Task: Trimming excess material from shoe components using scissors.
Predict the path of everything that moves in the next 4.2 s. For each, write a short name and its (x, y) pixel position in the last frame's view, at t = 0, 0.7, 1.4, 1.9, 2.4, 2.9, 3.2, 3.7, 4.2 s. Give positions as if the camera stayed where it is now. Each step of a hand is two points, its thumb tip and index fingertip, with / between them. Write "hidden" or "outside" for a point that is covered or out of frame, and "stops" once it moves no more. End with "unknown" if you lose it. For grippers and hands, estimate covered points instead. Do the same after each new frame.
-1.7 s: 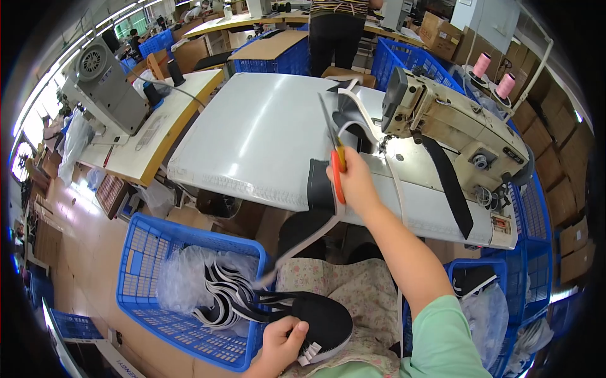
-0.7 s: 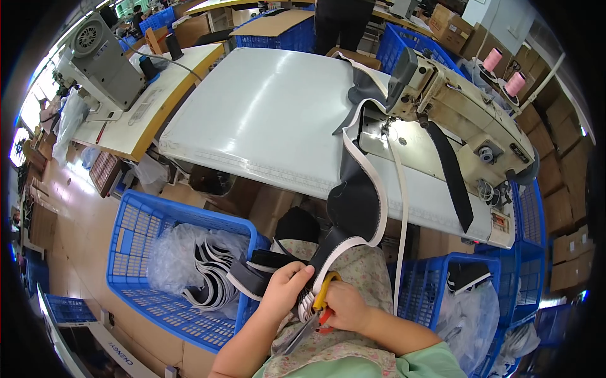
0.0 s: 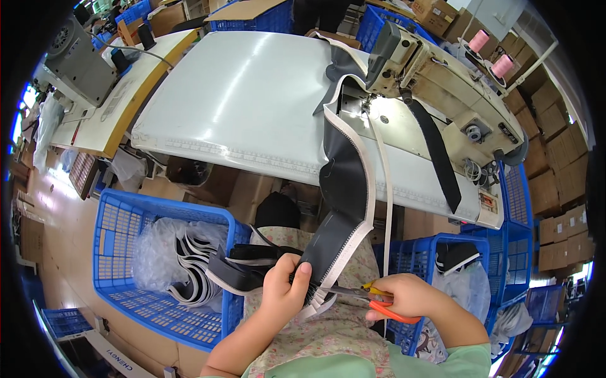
orange and yellow handled scissors: (369, 296) (416, 219) (306, 143) (303, 304) (346, 297) (367, 296) (366, 296) (369, 299) (370, 300)
chain of black shoe pieces joined by white tape: (347, 175) (332, 166) (296, 154) (350, 165) (346, 172) (351, 171) stops
stack of black white-edged shoe pieces: (265, 272) (274, 280) (286, 298) (258, 267) (260, 269) (265, 270) stops
left hand: (308, 264)/(303, 268) (287, 275)/(285, 281) (279, 290)/(282, 304) (272, 254)/(286, 258) (285, 258)/(290, 267) (301, 265)/(299, 266) (303, 264)/(301, 265) (307, 267)/(303, 267) (307, 269)/(304, 270)
right hand: (368, 322)/(378, 297) (401, 238)/(415, 237) (300, 155)/(312, 152) (301, 299)/(302, 287) (345, 320)/(352, 291) (367, 322)/(381, 301) (365, 322)/(383, 304) (369, 322)/(392, 305) (369, 321)/(393, 309)

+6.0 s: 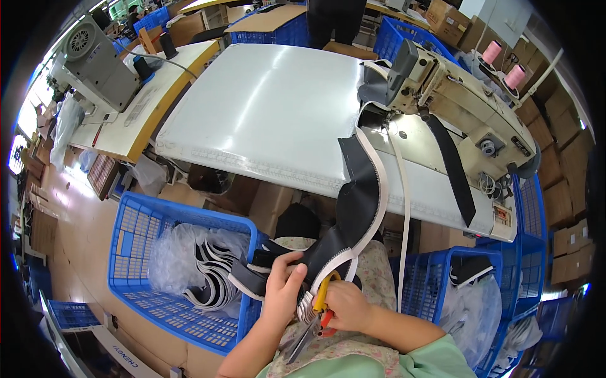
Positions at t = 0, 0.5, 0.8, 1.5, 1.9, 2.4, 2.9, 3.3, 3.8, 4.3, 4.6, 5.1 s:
orange and yellow handled scissors: (316, 319) (392, 308) (380, 309) (391, 174) (328, 116) (323, 317) (317, 325) (391, 310) (380, 311) (383, 163) (350, 146) (350, 157)
chain of black shoe pieces joined by white tape: (364, 184) (364, 185) (366, 188) (352, 172) (323, 164) (368, 183) (362, 190) (358, 183) (359, 183) (341, 170) (340, 169) (341, 175)
stack of black white-edged shoe pieces: (273, 274) (284, 274) (287, 276) (313, 289) (310, 292) (276, 278) (279, 274) (285, 276) (288, 277) (310, 290) (292, 301) (153, 312)
left hand: (300, 263)/(308, 266) (317, 274)/(318, 276) (323, 277)/(320, 277) (302, 285)/(304, 291) (293, 302)/(298, 310) (290, 272)/(298, 286) (307, 273)/(312, 281) (313, 278)/(310, 291) (315, 280)/(311, 292) (298, 289)/(301, 295) (270, 294)/(276, 307) (135, 285)/(140, 305)
right hand: (319, 315)/(317, 304) (389, 333)/(401, 312) (379, 332)/(400, 313) (380, 189)/(394, 187) (322, 138)/(329, 132) (324, 310)/(329, 301) (321, 322)/(328, 312) (391, 336)/(401, 315) (381, 331)/(393, 321) (367, 181)/(387, 177) (345, 168)/(353, 157) (348, 172)/(353, 161)

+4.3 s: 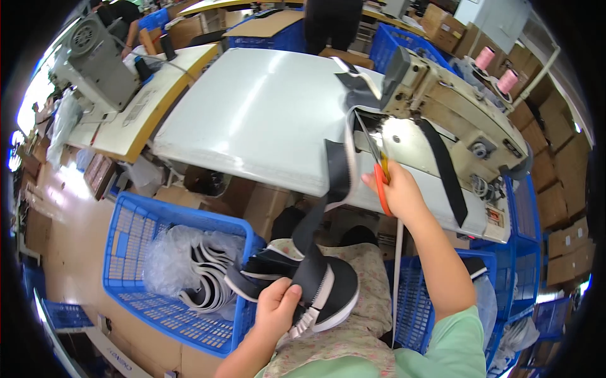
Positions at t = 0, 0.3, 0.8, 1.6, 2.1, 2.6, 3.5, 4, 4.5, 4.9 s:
orange and yellow handled scissors: (379, 165) (348, 149) (348, 161) (358, 171) (363, 169) (354, 178) (327, 301) (348, 317) (376, 309) (374, 308)
chain of black shoe pieces joined by white tape: (339, 172) (337, 172) (338, 178) (343, 178) (346, 177) (338, 178) (339, 195) (322, 201) (328, 192) (338, 185)
stack of black white-edged shoe pieces: (308, 288) (293, 297) (150, 309) (194, 280) (191, 288) (188, 281) stops
left hand: (296, 287)/(299, 294) (269, 291)/(275, 305) (133, 282)/(138, 303) (180, 251)/(189, 258) (169, 266)/(179, 266) (169, 258)/(171, 259) (309, 247)/(320, 261) (297, 266)/(304, 275) (298, 270)/(293, 279) (315, 274)/(307, 282)
right hand: (364, 183)/(382, 179) (342, 171)/(350, 160) (345, 175)/(350, 164) (351, 181)/(355, 172) (353, 178)/(359, 169) (344, 183)/(348, 175) (311, 302)/(315, 299) (327, 321)/(338, 312) (369, 330)/(373, 314) (370, 326)/(381, 315)

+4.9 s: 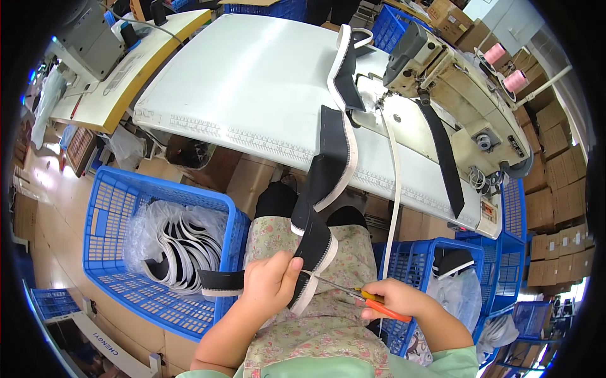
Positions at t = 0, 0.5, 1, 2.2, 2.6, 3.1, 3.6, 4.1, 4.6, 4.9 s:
orange and yellow handled scissors: (364, 298) (350, 296) (389, 200) (284, 323) (336, 272) (348, 301) (389, 221) (306, 149) (280, 316) (336, 267)
chain of black shoe pieces joined by white tape: (331, 161) (335, 155) (330, 141) (308, 148) (305, 166) (309, 164) (338, 132) (311, 144) (306, 137) (302, 135)
smaller stack of black white-edged shoe pieces: hidden hidden (290, 308) (309, 276) (301, 307) (315, 285) (309, 311) (288, 336) (284, 276) (301, 296)
left hand: (302, 261)/(292, 269) (296, 259)/(286, 269) (249, 265)/(252, 280) (278, 239)/(286, 256) (279, 256)/(285, 268) (293, 258)/(287, 275) (238, 266)/(255, 286) (229, 293)/(248, 311) (269, 227)/(288, 245) (284, 237)/(284, 244)
right hand: (360, 318)/(370, 304) (346, 314)/(356, 304) (370, 212)/(378, 211) (295, 320)/(302, 306) (328, 294)/(328, 269) (349, 325)/(353, 308) (372, 236)/(370, 233) (307, 168)/(318, 160) (298, 309)/(302, 300) (323, 273)/(325, 255)

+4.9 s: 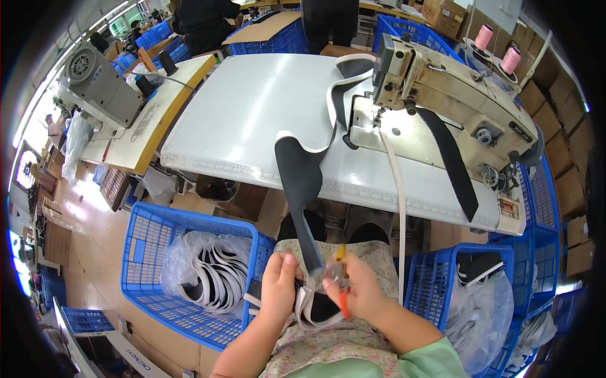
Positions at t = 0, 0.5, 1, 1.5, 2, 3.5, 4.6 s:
orange and yellow handled scissors: (339, 280) (365, 296) (353, 289) (386, 258) (322, 127) (368, 300) (356, 166)
chain of black shoe pieces joined by white tape: (301, 165) (296, 168) (299, 168) (297, 166) (304, 158) (300, 181) (328, 149)
smaller stack of black white-edged shoe pieces: (311, 307) (310, 304) (313, 301) (307, 303) (289, 331) (317, 298) (313, 315)
left hand: (292, 255)/(296, 262) (280, 257)/(292, 259) (288, 258)/(298, 263) (257, 260)/(270, 274) (223, 293)/(251, 297) (289, 260)/(296, 264) (254, 275)/(265, 288)
right hand: (327, 285)/(328, 269) (367, 315)/(369, 296) (356, 308)/(358, 300) (372, 276)/(387, 268) (312, 144)/(320, 138) (368, 321)/(372, 304) (338, 175)/(340, 179)

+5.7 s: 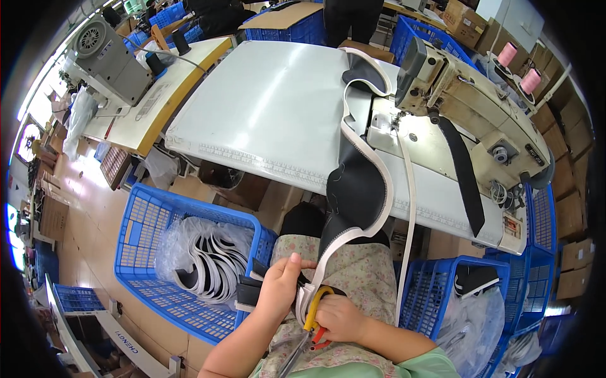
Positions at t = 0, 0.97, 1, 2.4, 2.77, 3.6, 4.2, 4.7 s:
orange and yellow handled scissors: (311, 333) (375, 304) (375, 304) (344, 297) (338, 311) (378, 308) (376, 139) (356, 212)
chain of black shoe pieces joined by white tape: (358, 180) (361, 178) (361, 178) (369, 167) (369, 183) (369, 185) (357, 164) (348, 175)
smaller stack of black white-edged shoe pieces: (295, 298) (306, 304) (307, 304) (298, 294) (298, 295) (311, 302) (315, 317) (305, 318)
left hand: (294, 254)/(310, 263) (319, 267)/(310, 280) (319, 267)/(309, 280) (288, 264)/(299, 282) (312, 264)/(319, 265) (320, 273)/(315, 282) (305, 298)/(301, 305) (297, 293)/(297, 310)
right hand: (314, 328)/(319, 320) (374, 327)/(393, 309) (374, 328)/(394, 309) (323, 295)/(332, 287) (325, 324)/(331, 305) (373, 330)/(397, 313) (367, 150)/(384, 149) (339, 207)/(346, 203)

